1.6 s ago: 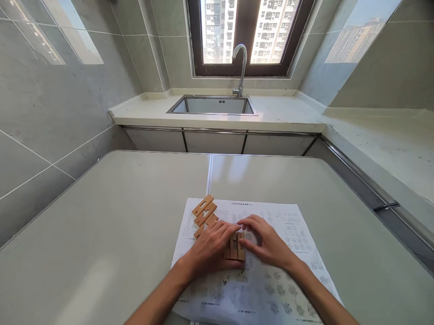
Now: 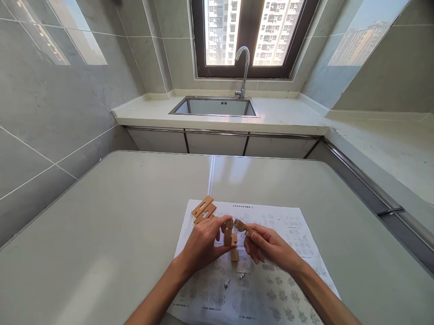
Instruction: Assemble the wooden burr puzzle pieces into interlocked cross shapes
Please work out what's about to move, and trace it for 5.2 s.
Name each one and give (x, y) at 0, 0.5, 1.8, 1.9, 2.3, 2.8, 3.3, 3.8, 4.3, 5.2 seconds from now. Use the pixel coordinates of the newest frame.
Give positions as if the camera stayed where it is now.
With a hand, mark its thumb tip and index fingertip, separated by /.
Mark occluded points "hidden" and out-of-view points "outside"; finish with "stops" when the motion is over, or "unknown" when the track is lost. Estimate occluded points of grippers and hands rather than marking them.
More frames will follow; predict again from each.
thick notched wooden bar: (229, 232) (234, 232) (245, 223) (245, 223) (246, 226) (248, 231) (247, 232) (248, 235) (246, 231) (246, 234)
thick notched wooden bar: (241, 227) (237, 239) (237, 231) (237, 231) (237, 232) (237, 227) stops
left hand: (234, 246)/(232, 221) (238, 253)/(236, 228) (241, 238)/(239, 237) (241, 239)/(238, 240) (242, 239)/(236, 245) (238, 232)/(236, 232) (241, 234)/(241, 237) (242, 237)/(238, 243) (239, 230)/(241, 234) (238, 230)/(238, 232)
right hand: (250, 233)/(239, 234) (247, 239)/(248, 240) (249, 235)/(253, 237) (249, 236)/(253, 238) (249, 237)/(254, 241) (240, 241)/(245, 242) (239, 244)/(239, 244) (237, 244)/(243, 248) (239, 241)/(235, 238) (236, 243)/(235, 244)

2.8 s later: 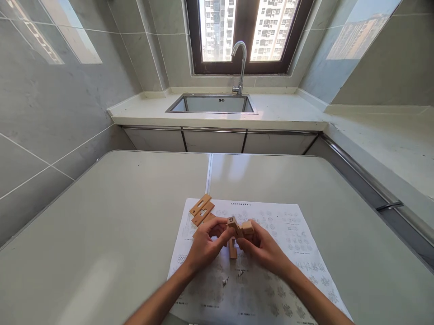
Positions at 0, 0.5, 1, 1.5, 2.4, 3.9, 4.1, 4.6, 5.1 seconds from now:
thick notched wooden bar: (245, 229) (244, 230) (245, 232) (243, 229) (243, 232) (225, 234) (228, 233) stops
thick notched wooden bar: (233, 249) (233, 249) (233, 249) (233, 249) (233, 249) (243, 227) (243, 227) (250, 230) (240, 223)
thick notched wooden bar: (234, 225) (233, 226) (233, 227) (232, 223) (232, 224) (226, 222) (227, 221) stops
left hand: (235, 230)/(234, 230) (238, 232)/(238, 235) (239, 235)/(236, 241) (236, 228)/(239, 232) (235, 228)/(236, 230) (219, 214)/(228, 220) (221, 216)/(230, 216) (224, 219)/(231, 217) (223, 220)/(226, 211)
right hand: (238, 239)/(243, 240) (236, 242)/(237, 242) (235, 242)/(241, 246) (236, 239)/(233, 236) (234, 241)/(233, 243) (244, 236)/(239, 216) (246, 235)/(239, 217) (255, 220)/(250, 238) (245, 227)/(234, 219)

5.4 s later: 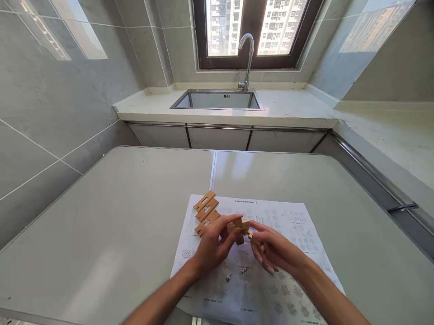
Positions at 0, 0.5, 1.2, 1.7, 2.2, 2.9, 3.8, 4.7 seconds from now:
thick notched wooden bar: (239, 236) (242, 235) (246, 243) (245, 241) (245, 242) (245, 238) (299, 199) (295, 201)
thick notched wooden bar: (246, 228) (250, 233) (249, 236) (247, 234) (245, 232) (249, 243) (298, 203) (294, 202)
thick notched wooden bar: (235, 226) (238, 228) (241, 233) (240, 232) (237, 232) (239, 242) (303, 202) (298, 200)
left hand: (239, 230)/(242, 218) (245, 250)/(245, 216) (246, 253)/(248, 223) (250, 254)/(249, 223) (253, 260)/(249, 221) (248, 254)/(248, 225) (240, 244)/(247, 230) (239, 243)/(245, 245)
right hand: (250, 231)/(236, 225) (254, 231)/(240, 235) (251, 235)/(242, 242) (255, 223)/(242, 233) (250, 231)/(249, 243) (251, 230)/(254, 251) (297, 200)/(297, 201) (252, 217)/(254, 221)

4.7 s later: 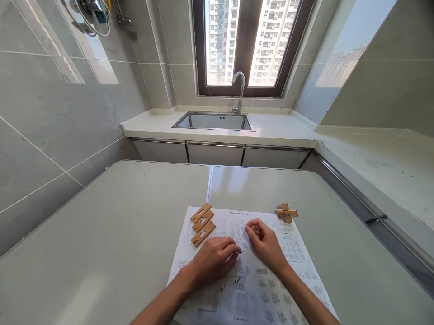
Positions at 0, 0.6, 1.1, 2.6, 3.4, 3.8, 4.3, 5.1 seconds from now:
flat wooden plate with closed slot: (201, 212) (201, 212) (201, 212) (218, 225) (217, 221) (222, 223) stops
flat notched wooden plate: (203, 233) (203, 233) hidden (220, 252) (222, 252) (231, 233) (234, 225) (234, 226)
left hand: (235, 253)/(240, 255) (231, 252)/(238, 255) (220, 227)/(225, 229) (213, 226)/(211, 236) (210, 221)/(210, 232) (214, 225)/(221, 230) (223, 235)/(228, 221) (220, 234)/(225, 216)
right hand: (246, 227)/(248, 232) (240, 237)/(241, 242) (239, 235)/(240, 241) (234, 258)/(223, 246) (229, 256)/(231, 257) (240, 233)/(240, 242) (243, 226)/(242, 236) (243, 225)/(241, 235)

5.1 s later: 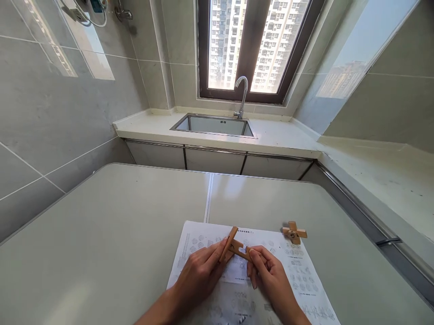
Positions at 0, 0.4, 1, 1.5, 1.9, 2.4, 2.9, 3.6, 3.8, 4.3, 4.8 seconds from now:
flat wooden plate with closed slot: (229, 244) (231, 243) (231, 243) (230, 241) (241, 255) (246, 262) (245, 260) (243, 259) (225, 239) (217, 231) (218, 232)
flat notched wooden plate: (225, 258) (225, 258) (225, 258) (225, 258) (225, 258) (225, 258) (225, 258) (225, 258) (225, 258) (217, 264) (226, 266)
flat notched wooden plate: (240, 251) (243, 252) (242, 254) (240, 260) (239, 254) (241, 256) (240, 256) (238, 257) (224, 238) (216, 234) (217, 232)
left hand: (224, 260)/(231, 239) (227, 259)/(232, 239) (225, 259)/(230, 238) (221, 253)/(228, 241) (229, 267)/(239, 260) (227, 271)/(243, 265) (226, 271)/(243, 264) (228, 268)/(241, 262) (219, 246)/(224, 239) (212, 235)/(214, 229) (215, 237)/(216, 230)
right hand: (251, 250)/(247, 260) (254, 251)/(247, 262) (250, 254)/(244, 264) (243, 273)/(235, 278) (239, 271)/(234, 274) (237, 275)/(238, 287) (236, 275)/(241, 288) (237, 277)/(235, 286) (235, 277)/(235, 286) (237, 281)/(220, 260) (234, 275)/(227, 270)

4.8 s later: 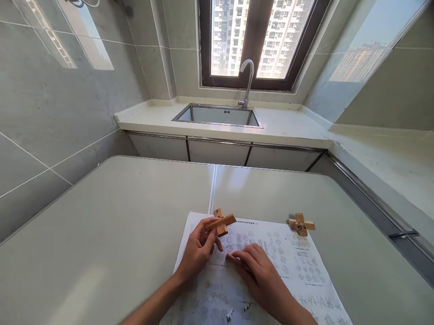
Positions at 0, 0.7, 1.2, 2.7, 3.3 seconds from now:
flat wooden plate with closed slot: (222, 223) (226, 230) (228, 238) (244, 270) (241, 264)
flat notched wooden plate: (231, 257) (252, 259) (252, 240) (233, 261) (233, 259)
flat notched wooden plate: (220, 223) (224, 230) (231, 238) (240, 251) (239, 255)
left hand: (218, 228)/(219, 222) (222, 237)/(224, 230) (226, 243)/(230, 238) (237, 277)/(243, 234) (237, 274)/(242, 244)
right hand: (238, 264)/(231, 260) (261, 244)/(262, 261) (259, 247)/(253, 246) (242, 265)/(232, 270) (243, 271)/(235, 277)

